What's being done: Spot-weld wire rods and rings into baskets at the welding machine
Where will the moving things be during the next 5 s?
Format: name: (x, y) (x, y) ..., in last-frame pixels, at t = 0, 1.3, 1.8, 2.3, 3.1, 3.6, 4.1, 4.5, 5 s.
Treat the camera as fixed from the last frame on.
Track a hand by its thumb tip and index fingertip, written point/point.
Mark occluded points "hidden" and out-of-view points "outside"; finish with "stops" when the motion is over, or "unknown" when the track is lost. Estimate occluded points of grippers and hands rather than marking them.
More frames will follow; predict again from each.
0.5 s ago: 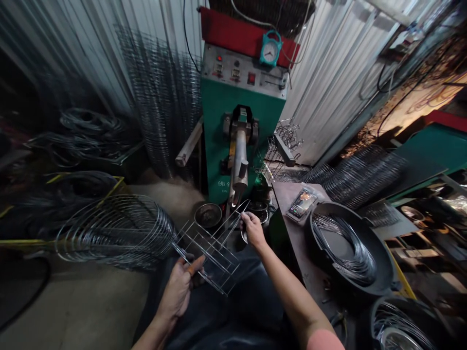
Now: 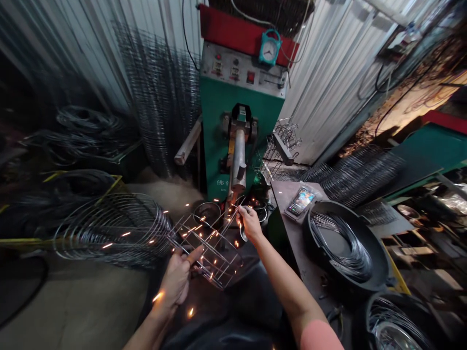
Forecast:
round wire basket with handle: (207, 248) hidden (209, 277) (206, 277) (204, 273) (205, 274) (205, 278) (210, 293) (217, 276)
short wire rod: hidden hidden hidden hidden (268, 254) (246, 227) (242, 230) (240, 235) (241, 222)
right hand: (239, 207)/(239, 214) (274, 275)/(263, 267) outside unknown

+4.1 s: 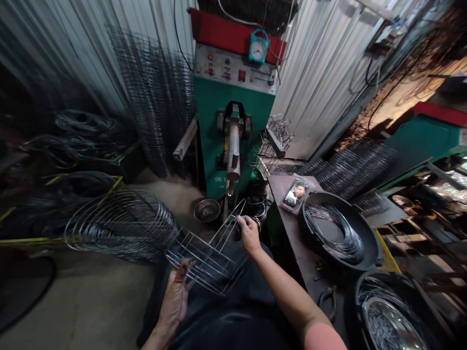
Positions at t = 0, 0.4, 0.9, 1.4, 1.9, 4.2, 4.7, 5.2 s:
round wire basket with handle: (205, 260) (210, 270) (216, 257) (212, 241) (209, 238) hidden hidden hidden
short wire rod: (238, 217) (236, 221) (237, 210) (234, 199) hidden hidden hidden hidden
left hand: (182, 262)/(183, 260) (229, 244)/(220, 226) (234, 221)/(228, 216) (233, 208)/(226, 207) (231, 205)/(225, 204) unknown
right hand: (238, 216)/(238, 225) (237, 220)/(236, 227) (238, 209)/(238, 217) (236, 198)/(236, 205) (239, 210)/(235, 214) unknown

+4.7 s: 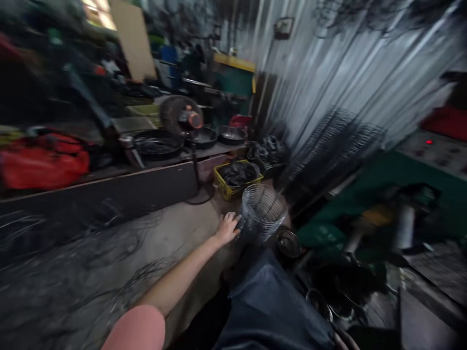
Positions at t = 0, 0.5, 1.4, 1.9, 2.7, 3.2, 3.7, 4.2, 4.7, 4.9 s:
round wire basket: (263, 206) (266, 209) (335, 320) (320, 313) (340, 329) (326, 314) (323, 308) (320, 307) (313, 305) (323, 297)
left hand: (238, 230)/(241, 216) (275, 203)/(273, 203) (347, 309)/(338, 287) (355, 335)/(337, 307) outside/(362, 337) (355, 339)/(339, 314) (352, 334)/(334, 311) (345, 327)/(328, 311) (341, 316)/(325, 300) (354, 304)/(336, 290)

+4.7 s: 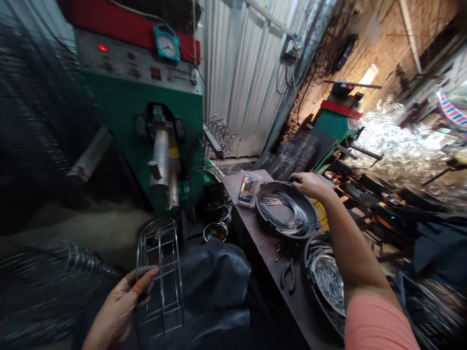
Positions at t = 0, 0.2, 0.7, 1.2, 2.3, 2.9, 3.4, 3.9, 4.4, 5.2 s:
round wire basket: (160, 277) (149, 271) (137, 257) (146, 242) (152, 234) (152, 231) (153, 227) (155, 225) (154, 227) (96, 296)
curved wire handle: (298, 187) (252, 200) (191, 216) (193, 209) (195, 204) (190, 203) (186, 203) (185, 199) (184, 201) (177, 233)
left hand: (156, 273)/(154, 269) (146, 261)/(146, 257) (139, 238)/(138, 238) (147, 223)/(144, 224) (151, 213)/(147, 217) (151, 214)/(147, 217) (150, 211)/(146, 215) (151, 206)/(145, 211) (149, 208)/(145, 212) (62, 288)/(56, 290)
right hand: (291, 183)/(287, 182) (265, 193)/(260, 190) (207, 211)/(207, 211) (208, 204)/(207, 205) (220, 200)/(218, 199) (198, 207)/(195, 208) (193, 206)/(190, 207) (191, 200)/(189, 202) (190, 204)/(189, 205) (218, 241)/(213, 219)

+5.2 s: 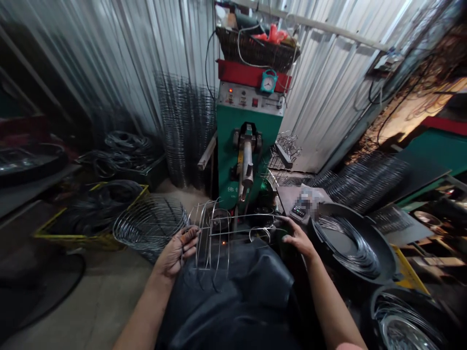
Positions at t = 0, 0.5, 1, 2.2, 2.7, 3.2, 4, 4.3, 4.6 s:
round wire basket: (210, 243) (215, 273) (212, 232) hidden hidden (227, 217) (200, 250) (214, 269) (223, 271)
curved wire handle: (255, 222) (267, 216) (253, 226) hidden hidden hidden (251, 215) (262, 216) (269, 214)
left hand: (198, 230)/(195, 231) (200, 247)/(204, 244) (212, 223)/(210, 224) unknown
right hand: (285, 240)/(279, 221) (305, 246)/(297, 249) (286, 221)/(281, 219) (222, 118)/(228, 115) (222, 120)/(228, 109) (205, 137)/(207, 128) (276, 254)/(276, 234) (267, 297)/(257, 268) (236, 322)/(224, 314)

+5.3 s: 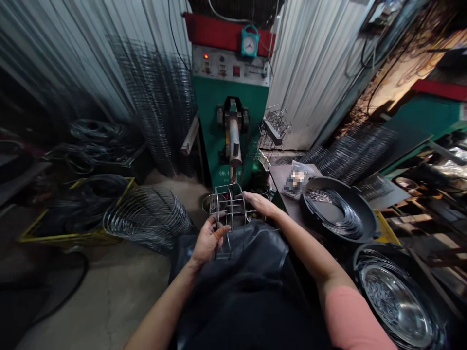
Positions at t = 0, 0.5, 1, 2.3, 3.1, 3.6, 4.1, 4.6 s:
round wire basket: (227, 216) (223, 215) (227, 206) (228, 199) (227, 196) (227, 195) (220, 213) (220, 225)
curved wire handle: (255, 202) (247, 200) (246, 189) (247, 183) (246, 181) (245, 180) (247, 200) (252, 202)
left hand: (229, 225)/(223, 214) (223, 204)/(216, 199) (226, 192)/(219, 191) (227, 186)/(221, 185) (225, 183)/(219, 182) (225, 182)/(219, 181) (220, 205)/(214, 199) (216, 218)/(210, 213)
right hand: (242, 193)/(236, 203) (248, 193)/(249, 196) (245, 184)/(247, 187) unknown

